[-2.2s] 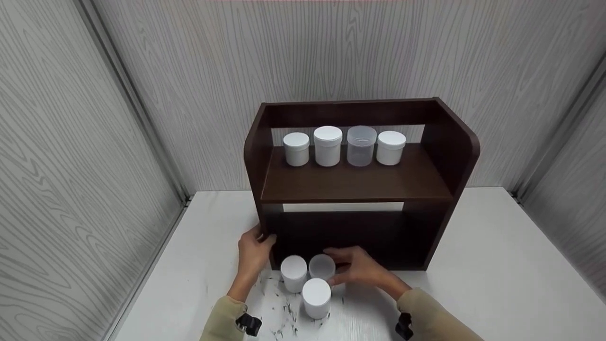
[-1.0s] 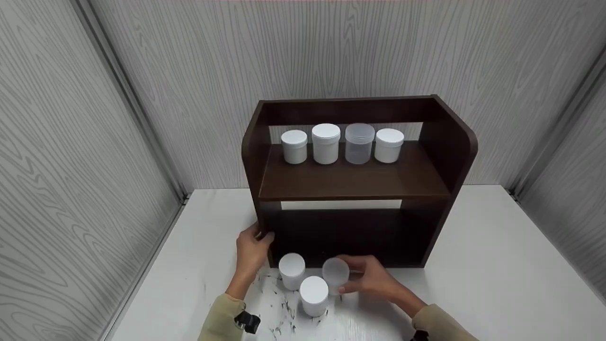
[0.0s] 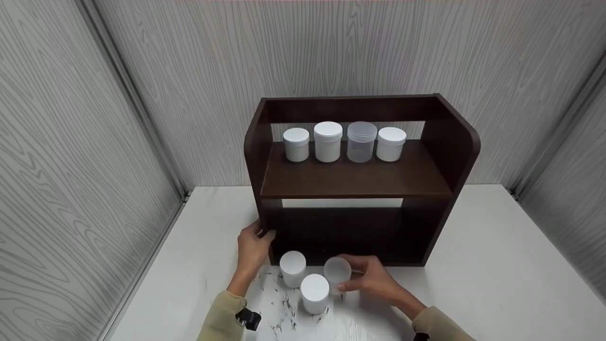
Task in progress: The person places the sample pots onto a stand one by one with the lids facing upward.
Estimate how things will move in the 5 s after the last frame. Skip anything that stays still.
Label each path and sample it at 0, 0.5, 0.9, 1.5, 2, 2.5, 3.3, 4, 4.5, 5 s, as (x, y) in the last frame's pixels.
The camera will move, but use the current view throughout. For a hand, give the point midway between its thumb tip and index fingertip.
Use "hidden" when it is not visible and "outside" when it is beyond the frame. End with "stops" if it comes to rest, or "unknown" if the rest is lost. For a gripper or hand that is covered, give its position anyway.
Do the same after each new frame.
translucent plastic sample pot: (337, 274) (342, 272) (347, 270) (349, 262) (347, 251) (345, 241) (332, 216) (319, 191) (315, 173) (304, 166)
right hand: (333, 267) (338, 264) (343, 262) (343, 255) (343, 245) (339, 233) (328, 207) (315, 180) (310, 160) (301, 152)

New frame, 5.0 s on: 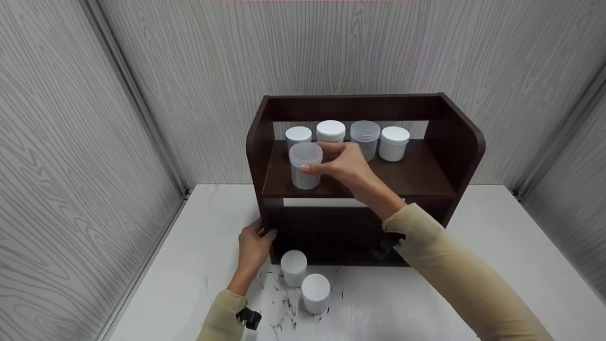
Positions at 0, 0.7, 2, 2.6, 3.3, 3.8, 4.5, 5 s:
right hand: (303, 151) (297, 147) (303, 150) (334, 173) (364, 242) (361, 277) (345, 293) (330, 289)

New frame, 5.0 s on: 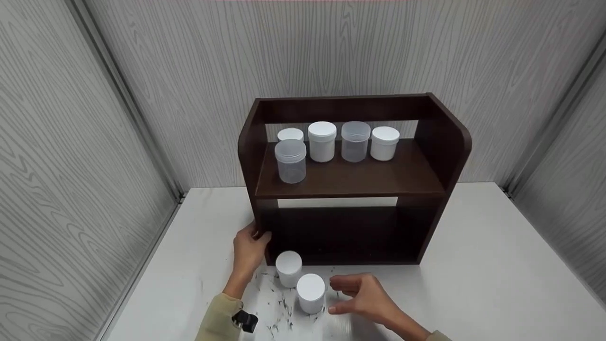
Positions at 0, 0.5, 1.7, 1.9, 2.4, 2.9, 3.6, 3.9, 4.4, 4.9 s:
white lidded sample pot: (311, 293) (311, 292) (313, 292) (314, 293) (313, 293) (317, 292) (331, 290) (336, 288) (341, 282) (344, 276)
right hand: (325, 289) (314, 285) (310, 285) (309, 285) (309, 286) (313, 284) (328, 281) (332, 279) (338, 274) (341, 269)

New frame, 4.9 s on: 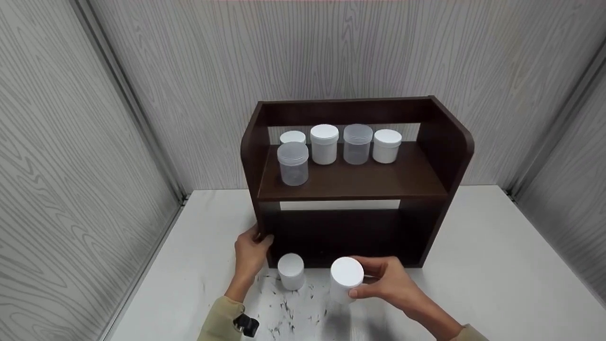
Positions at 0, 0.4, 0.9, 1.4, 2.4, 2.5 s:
white lidded sample pot: (347, 278) (348, 271) (348, 263) (346, 252) (343, 229) (343, 226)
right hand: (343, 271) (345, 263) (345, 256) (343, 244) (340, 219) (340, 216)

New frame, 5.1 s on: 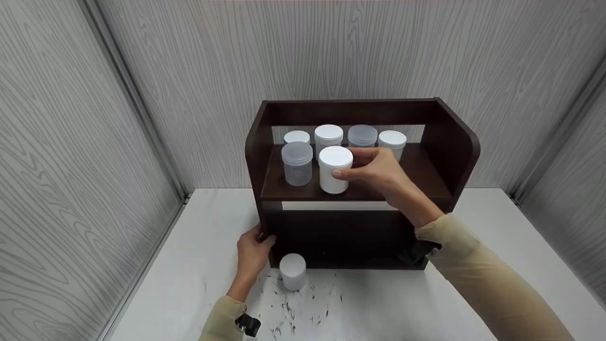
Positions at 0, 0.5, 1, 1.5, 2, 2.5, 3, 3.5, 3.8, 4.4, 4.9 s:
right hand: (333, 158) (331, 155) (329, 153) (328, 152) (331, 154) (349, 163) (378, 201) (390, 254) (397, 268) (403, 293) (389, 292)

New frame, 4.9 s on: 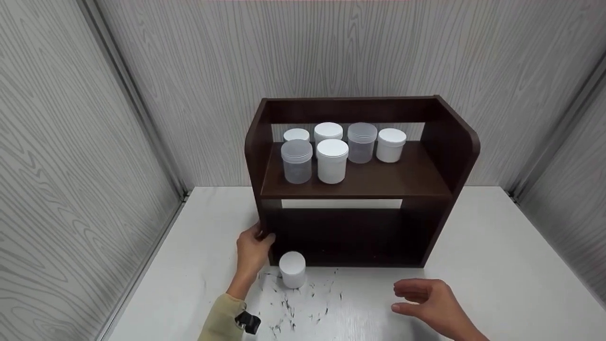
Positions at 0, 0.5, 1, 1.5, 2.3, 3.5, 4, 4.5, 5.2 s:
white lidded sample pot: (293, 269) (293, 269) (293, 269) (293, 269) (292, 269) (294, 270) (295, 270) (300, 272) (312, 273)
right hand: (388, 290) (364, 282) (342, 271) (324, 264) (300, 260) (293, 261) (293, 261) (299, 262) (310, 264)

